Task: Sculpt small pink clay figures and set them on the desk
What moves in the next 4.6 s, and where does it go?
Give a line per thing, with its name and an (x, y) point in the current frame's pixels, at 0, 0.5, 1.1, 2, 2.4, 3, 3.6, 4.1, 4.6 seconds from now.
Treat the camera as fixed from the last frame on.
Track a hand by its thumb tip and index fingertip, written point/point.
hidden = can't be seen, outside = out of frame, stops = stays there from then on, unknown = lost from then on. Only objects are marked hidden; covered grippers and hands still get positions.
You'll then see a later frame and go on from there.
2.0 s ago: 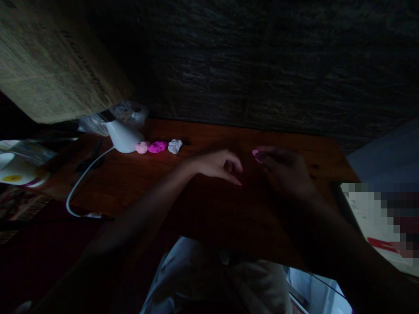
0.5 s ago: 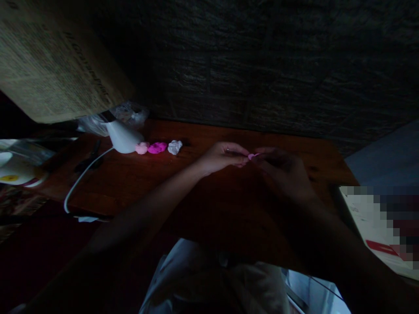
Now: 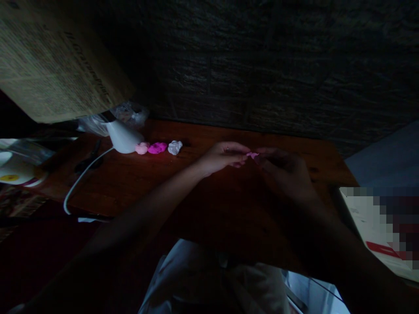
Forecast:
small rolled pink clay strip: (253, 155) (253, 156) (253, 155) (252, 154) (252, 153) (253, 154) (251, 150) (249, 147) (249, 145)
left hand: (250, 159)/(250, 153) (252, 162)/(252, 156) (252, 162)/(252, 153) (256, 162)/(252, 154) (256, 160)/(252, 154) (256, 157)/(253, 153) (254, 154)/(251, 151) (250, 151)/(252, 148) (251, 147)/(250, 143)
right hand: (251, 157)/(254, 153) (252, 156)/(253, 153) (252, 157)/(252, 156) (251, 156)/(250, 157) (251, 156)/(249, 156) (251, 155)/(249, 155) (252, 156)/(248, 155) (245, 162)/(242, 150) (248, 160)/(243, 149)

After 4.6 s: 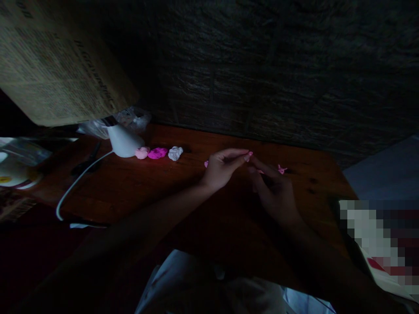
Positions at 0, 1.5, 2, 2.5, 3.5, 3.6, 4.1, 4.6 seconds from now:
small rolled pink clay strip: (250, 154) (258, 164) (259, 166) (257, 158) (255, 162) stops
left hand: (252, 157)/(251, 153) (258, 162)/(254, 157) (260, 164)/(254, 158) (258, 161)/(252, 154) (257, 169)/(258, 166) (257, 170)/(257, 167) (258, 170)/(256, 165) (260, 176)/(255, 167)
right hand: (249, 170)/(244, 158) (258, 161)/(256, 166) (258, 161)/(256, 166) (253, 164)/(253, 163) (252, 169)/(249, 170) (253, 169)/(249, 171) (253, 169)/(249, 168) (251, 173)/(250, 168)

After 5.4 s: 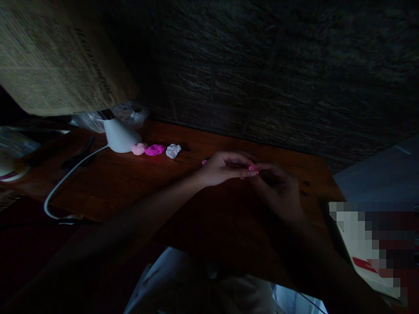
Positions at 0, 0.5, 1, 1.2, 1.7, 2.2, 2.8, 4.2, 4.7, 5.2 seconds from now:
small rolled pink clay strip: (251, 167) (250, 168) (250, 165) (250, 165) (246, 169) (236, 186) stops
flattened pink clay lump: (204, 161) (204, 161) hidden hidden hidden (216, 162) (245, 169) (244, 163) (242, 166) (241, 168)
left hand: (256, 178)/(254, 172) (256, 180)/(254, 169) (248, 175)/(249, 165) (251, 172)/(251, 165) (235, 172)/(235, 165) (213, 170)/(217, 165) (245, 176)/(250, 166) (244, 170)/(250, 160) (243, 174)/(248, 164) (242, 174)/(246, 167)
right hand: (248, 175)/(248, 171) (248, 176)/(247, 171) (251, 171)/(250, 168) (251, 171)/(250, 168) (246, 174)/(244, 172) (237, 188)/(237, 190) (247, 173)/(245, 168) (249, 171)/(246, 168) (247, 174)/(242, 170) (247, 173)/(242, 169)

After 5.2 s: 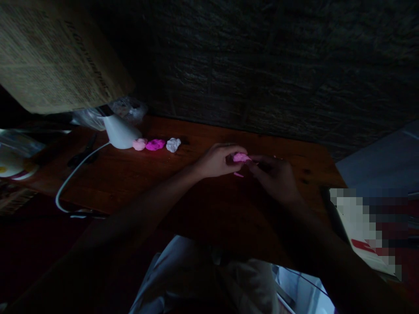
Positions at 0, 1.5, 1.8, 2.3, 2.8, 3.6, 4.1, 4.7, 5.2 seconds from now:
flattened pink clay lump: (241, 157) (242, 155) (242, 154) (238, 160) (241, 153) (237, 156) (236, 160) (225, 146) (208, 145)
left hand: (242, 164)/(246, 157) (242, 160)/(248, 154) (242, 161)/(248, 152) (242, 165)/(243, 162) (246, 159)/(244, 156) (242, 163)/(244, 157) (242, 169)/(243, 166) (230, 148)/(231, 148) (210, 151)/(210, 151)
right hand: (247, 162)/(243, 159) (247, 161)/(245, 157) (248, 160)/(244, 158) (246, 164)/(243, 164) (250, 158)/(248, 156) (247, 164)/(241, 157) (245, 166)/(241, 168) (250, 159)/(245, 160) (244, 161)/(243, 156)

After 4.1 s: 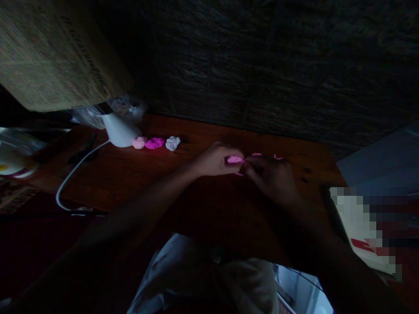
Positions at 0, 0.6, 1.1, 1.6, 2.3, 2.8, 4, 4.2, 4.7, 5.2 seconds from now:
small rolled pink clay strip: (239, 174) (239, 174) (239, 174) (239, 174) (239, 174) (237, 170) (231, 178) stops
flattened pink clay lump: (235, 159) (224, 145) (208, 143) (205, 144) (199, 145) stops
tiny pink clay bit: hidden (248, 156) (246, 155) (245, 158) (245, 154) (239, 138) (242, 142) (244, 149) (242, 156) (245, 156)
left hand: (242, 167)/(243, 164) (230, 146)/(230, 147) (209, 149)/(210, 150) (217, 147)/(220, 144) (245, 160)/(251, 155) (241, 139)/(240, 142) (246, 144)/(232, 147) (250, 150)/(239, 154) (253, 145)/(238, 171) (254, 147)/(247, 167)
right hand: (245, 164)/(240, 167) (249, 157)/(245, 159) (244, 160)/(243, 154) (243, 162)/(242, 160) (245, 156)/(239, 163) (236, 171)/(234, 171) (237, 179)/(230, 180) (244, 164)/(240, 167) (246, 159)/(243, 155) (246, 158)/(244, 158)

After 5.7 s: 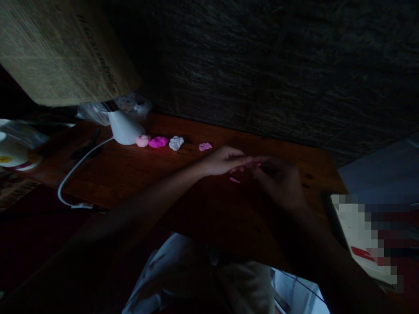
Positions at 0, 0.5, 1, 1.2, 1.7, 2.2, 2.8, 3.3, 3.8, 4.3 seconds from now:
tiny pink clay bit: (253, 160) (251, 160) (250, 163) (249, 162) (241, 151) (234, 161) (240, 160) (246, 159) (249, 157) (250, 160)
left hand: (256, 160)/(248, 169) (251, 161)/(245, 171) (251, 166)/(248, 172) (248, 158)/(246, 166) (240, 156)/(243, 157) (231, 162)/(237, 163) (235, 162)/(237, 164) (247, 162)/(245, 156) (248, 159)/(249, 157) (249, 163)/(252, 160)

